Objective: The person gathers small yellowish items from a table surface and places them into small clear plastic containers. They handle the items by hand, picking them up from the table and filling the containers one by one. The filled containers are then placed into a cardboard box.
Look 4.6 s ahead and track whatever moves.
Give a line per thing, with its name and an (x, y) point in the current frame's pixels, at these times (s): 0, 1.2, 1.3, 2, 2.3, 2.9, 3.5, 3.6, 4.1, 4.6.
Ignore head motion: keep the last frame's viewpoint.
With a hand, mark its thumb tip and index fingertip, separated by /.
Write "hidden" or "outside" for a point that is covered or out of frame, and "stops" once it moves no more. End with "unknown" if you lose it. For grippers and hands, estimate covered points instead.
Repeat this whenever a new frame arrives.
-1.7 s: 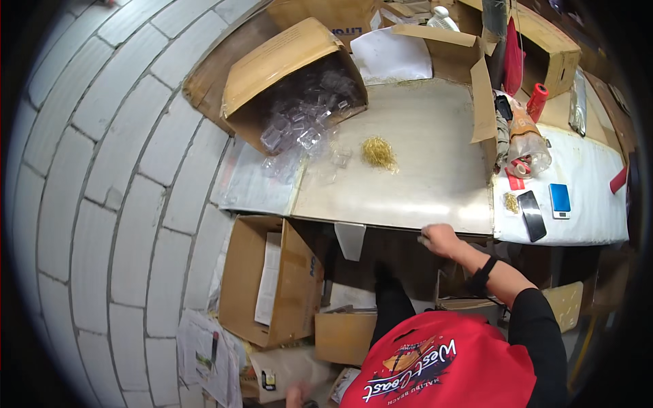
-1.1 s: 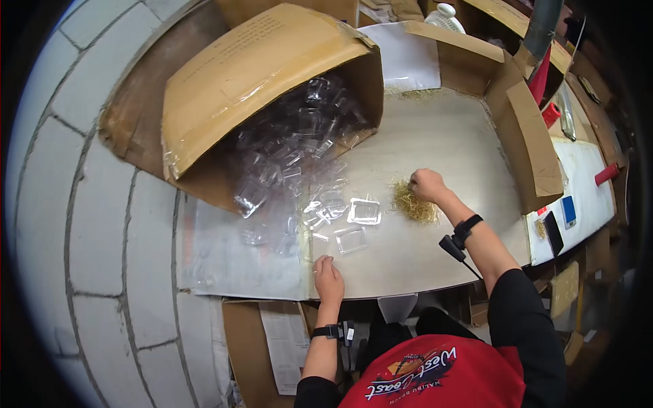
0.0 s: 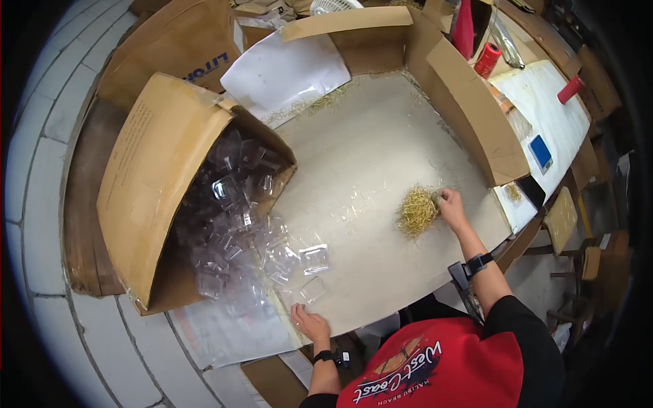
bunch of small gold pins: (418, 210) (400, 176) (405, 170) (415, 169) (407, 199) (399, 228) (397, 189) (399, 181) (394, 138) (376, 136)
right hand: (433, 196)/(435, 200) (423, 169)/(417, 168) (428, 164)/(421, 162) (431, 160)/(425, 158) (424, 189)/(421, 189) (406, 222)/(406, 222) (409, 185)/(409, 187) (409, 171)/(409, 172) (407, 135)/(408, 136) (391, 131)/(392, 132)

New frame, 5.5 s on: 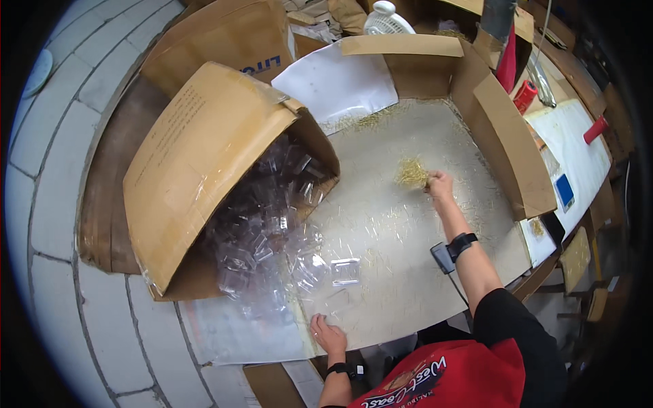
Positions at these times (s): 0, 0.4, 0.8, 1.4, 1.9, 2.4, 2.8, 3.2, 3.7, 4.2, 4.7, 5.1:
bunch of small gold pins: (412, 172) (383, 189) (411, 178) (429, 179) (437, 223) (427, 219) (415, 193) (418, 174) (425, 207) (445, 225) (449, 221) (426, 250)
right hand: (427, 177)/(426, 176) (395, 189)/(395, 186) (421, 178)/(421, 174) (436, 180)/(437, 179) (445, 221)/(448, 219) (434, 219)/(436, 217) (425, 189)/(428, 189) (423, 170)/(426, 171) (432, 207)/(435, 207) (465, 234)/(462, 217) (462, 220)/(459, 213) (466, 237)/(459, 226)

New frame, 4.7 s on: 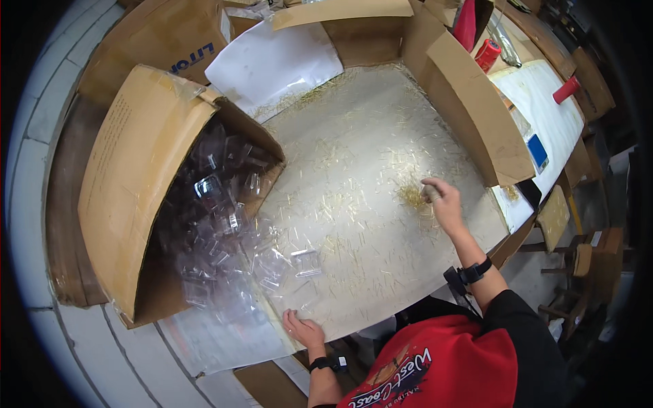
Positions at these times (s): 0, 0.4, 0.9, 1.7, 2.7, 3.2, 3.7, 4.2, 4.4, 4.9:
bunch of small gold pins: (412, 195) (391, 228) (390, 231) (374, 201) (389, 158) (391, 153) (386, 155) (387, 153) (392, 162) (366, 280)
right hand: (427, 193)/(423, 186) (434, 210)/(424, 199) (396, 219)/(393, 216) (384, 197)/(380, 190) (401, 161)/(403, 158) (395, 153)/(398, 153) (392, 152)/(397, 148) (399, 146)/(405, 144) (400, 152)/(405, 149) (418, 201)/(429, 195)

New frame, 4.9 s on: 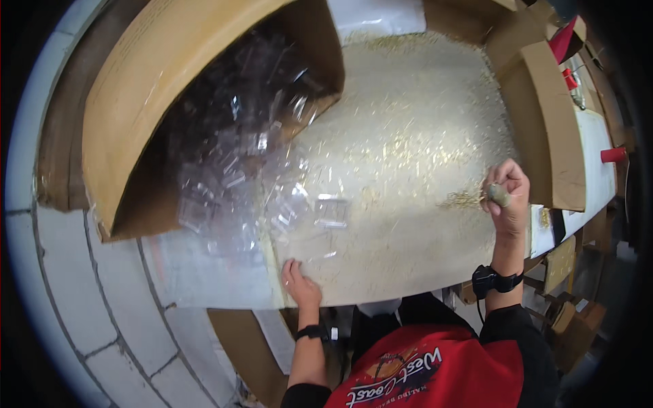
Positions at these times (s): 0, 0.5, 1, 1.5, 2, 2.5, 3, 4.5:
bunch of small gold pins: (464, 199) (464, 199) (464, 199) (464, 199) (464, 199) (377, 266) (382, 283) (377, 335)
small clear plastic container: (320, 248) (320, 248) (320, 248) (320, 238) (327, 304) (349, 317) (369, 308) (374, 312)
left hand: (304, 278)/(298, 262) (301, 276)/(297, 263) (351, 290)/(348, 276) (310, 243)/(301, 244) (316, 291)/(312, 287) (340, 311)/(338, 307) (363, 307)/(360, 295) (365, 301)/(372, 300)
right hand: (491, 183)/(500, 183) (466, 243)/(475, 240) (418, 238)/(425, 238) (424, 247)/(427, 238) (475, 243)/(493, 231) (388, 252)/(387, 232) (379, 258)/(376, 237) (387, 315)/(377, 312)

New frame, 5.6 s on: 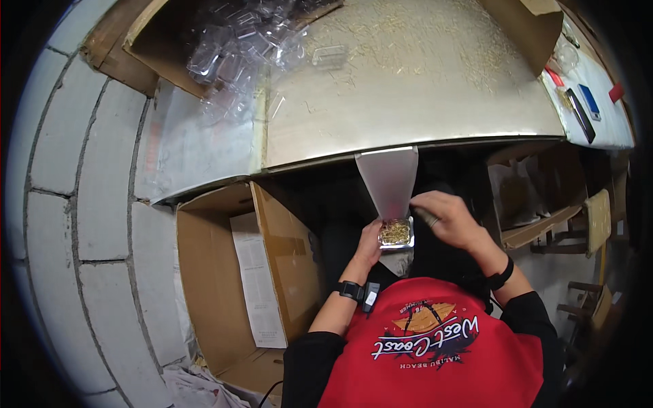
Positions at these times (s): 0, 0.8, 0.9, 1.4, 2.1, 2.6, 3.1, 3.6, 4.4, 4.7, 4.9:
small clear plastic container: (396, 234) (382, 238) (385, 233) (393, 235) (395, 235) (397, 237) (389, 223) (395, 222) (389, 218) (395, 226) (395, 227)
left hand: (382, 219)/(393, 217) (368, 205)/(386, 214) (370, 203)/(387, 209) (379, 211)/(392, 208) (375, 210)/(391, 214) (383, 211)/(398, 218) (372, 208)/(386, 206) (377, 207)/(384, 205) (372, 207)/(378, 205) (382, 210)/(387, 206) (383, 212)/(387, 208)
right hand: (422, 215)/(415, 203) (396, 233)/(381, 214) (400, 228)/(386, 207) (390, 215)/(382, 200) (396, 210)/(391, 198) (399, 211)/(393, 203) (402, 212)/(398, 202) (416, 214)/(403, 201) (419, 208)/(412, 194) (411, 214)/(406, 205) (410, 217)/(405, 208)

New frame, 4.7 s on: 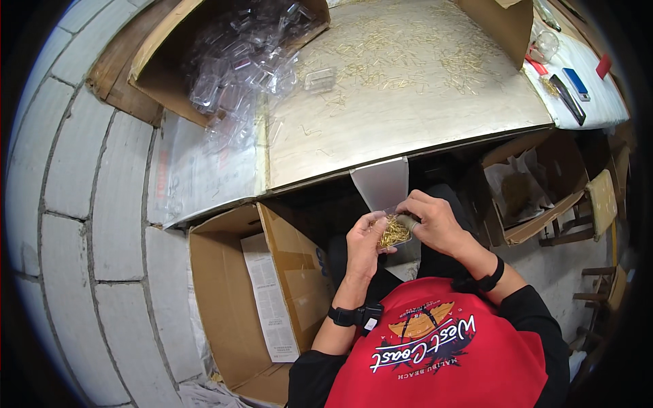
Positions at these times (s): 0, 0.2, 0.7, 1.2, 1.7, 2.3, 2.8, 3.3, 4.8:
bunch of small gold pins: (394, 234) (394, 235) (396, 240) (397, 238) (390, 230) (385, 229) stops
small clear plastic container: (394, 232) (394, 233) (396, 238) (397, 237) (391, 227) (386, 228) (382, 224) (382, 221) (384, 226)
left hand: (380, 218)/(385, 214) (382, 220)/(386, 216) (389, 222)/(392, 216) (390, 224)/(391, 218) (373, 216)/(383, 214) (373, 219)/(374, 215) (364, 218)/(369, 214) (364, 217)/(369, 212) (364, 218)/(359, 204)
right hand: (407, 219)/(402, 211) (407, 222)/(401, 214) (405, 221)/(395, 210) (414, 228)/(390, 219) (411, 217)/(402, 203) (410, 223)/(405, 211) (410, 230)/(410, 224) (406, 219)/(404, 214) (396, 251)/(384, 242)

